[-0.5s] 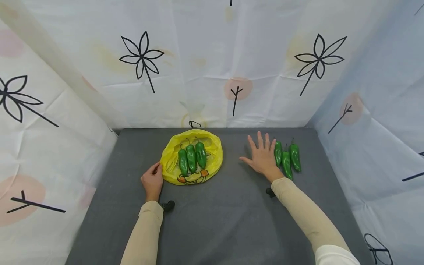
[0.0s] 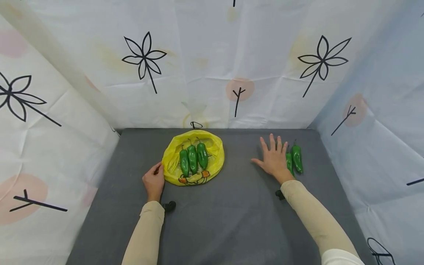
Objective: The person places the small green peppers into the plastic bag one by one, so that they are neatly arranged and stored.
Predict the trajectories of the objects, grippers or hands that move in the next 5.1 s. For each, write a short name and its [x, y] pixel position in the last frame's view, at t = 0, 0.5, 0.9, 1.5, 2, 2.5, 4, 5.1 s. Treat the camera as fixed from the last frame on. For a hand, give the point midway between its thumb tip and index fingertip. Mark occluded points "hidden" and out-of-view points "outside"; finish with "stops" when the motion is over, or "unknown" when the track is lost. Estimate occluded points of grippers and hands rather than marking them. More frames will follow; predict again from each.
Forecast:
green pepper: [278, 155] [278, 155] [275, 152] [272, 151] [265, 149] [258, 151] [230, 146] [209, 150]
right hand: [257, 149] [267, 150] [272, 148] [272, 147] [265, 146] [256, 143] [230, 137] [207, 142]

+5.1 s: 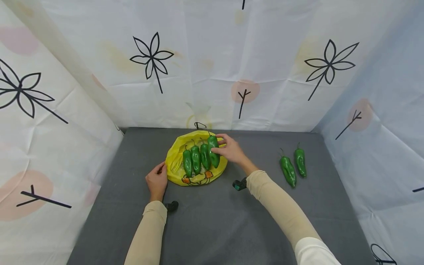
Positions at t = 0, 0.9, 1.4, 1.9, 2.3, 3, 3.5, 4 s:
green pepper: [213, 151] [200, 153] [196, 155] [193, 157] stops
right hand: [212, 142] [199, 145] [195, 147] [192, 148] [192, 148] [193, 146] [194, 145] [197, 146]

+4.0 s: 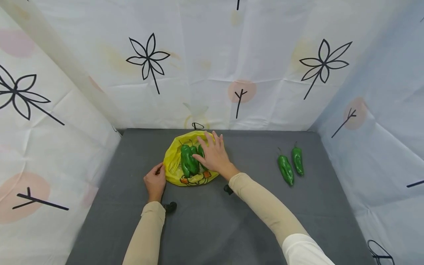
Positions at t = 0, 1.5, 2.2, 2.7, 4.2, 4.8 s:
right hand: [194, 146] [221, 149] [240, 151] [254, 153] [282, 158] [283, 158]

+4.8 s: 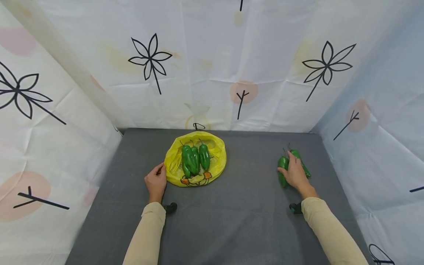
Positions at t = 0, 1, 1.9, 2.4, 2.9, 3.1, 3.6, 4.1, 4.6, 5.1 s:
green pepper: [283, 170] [269, 163] [251, 155] [240, 150] [228, 149] [224, 149] [216, 147] [207, 150] [202, 153] [199, 154]
right hand: [284, 160] [269, 153] [250, 145] [238, 140] [226, 139] [223, 139] [215, 138] [205, 140] [199, 143] [196, 146]

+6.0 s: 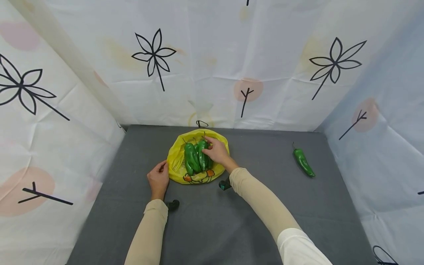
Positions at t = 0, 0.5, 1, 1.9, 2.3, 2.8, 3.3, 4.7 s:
right hand: [202, 143] [204, 141] [209, 140] [227, 141] [236, 142] [251, 143] [264, 144] [297, 152]

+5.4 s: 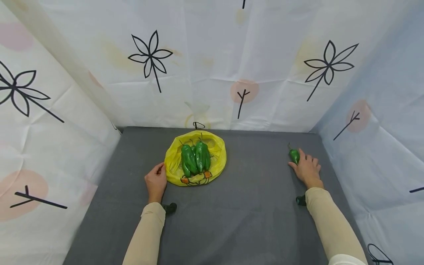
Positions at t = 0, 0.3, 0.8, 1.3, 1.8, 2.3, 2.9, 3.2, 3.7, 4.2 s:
green pepper: [298, 161] [297, 160] [294, 158] [290, 154] [281, 152] [271, 152] [262, 148] [256, 148] [247, 146] [236, 145]
right hand: [296, 156] [296, 156] [295, 154] [289, 150] [280, 145] [270, 143] [262, 138] [256, 137] [245, 136] [234, 135]

